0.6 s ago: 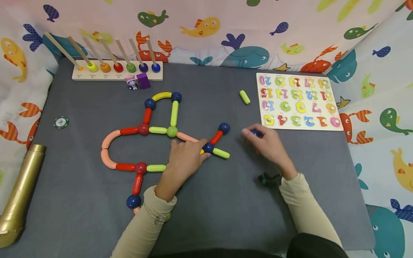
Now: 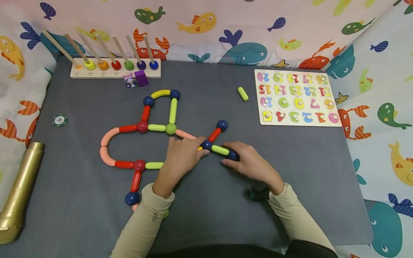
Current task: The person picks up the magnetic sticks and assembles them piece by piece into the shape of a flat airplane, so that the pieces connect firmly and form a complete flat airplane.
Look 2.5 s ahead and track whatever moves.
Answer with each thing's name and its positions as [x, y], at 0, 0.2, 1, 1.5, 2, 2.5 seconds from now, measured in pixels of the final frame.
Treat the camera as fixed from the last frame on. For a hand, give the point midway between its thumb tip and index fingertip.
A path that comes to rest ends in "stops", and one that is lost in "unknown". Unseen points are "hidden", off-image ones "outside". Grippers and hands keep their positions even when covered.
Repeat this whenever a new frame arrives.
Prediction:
short lime green magnetic stick: [243, 93] [243, 93] [233, 145] [226, 134] [231, 144] [231, 144]
left hand: [209, 146] [209, 146] [210, 146] [209, 146] [210, 144] [159, 143]
right hand: [223, 154] [233, 133] [235, 145] [228, 137] [233, 145] [233, 145]

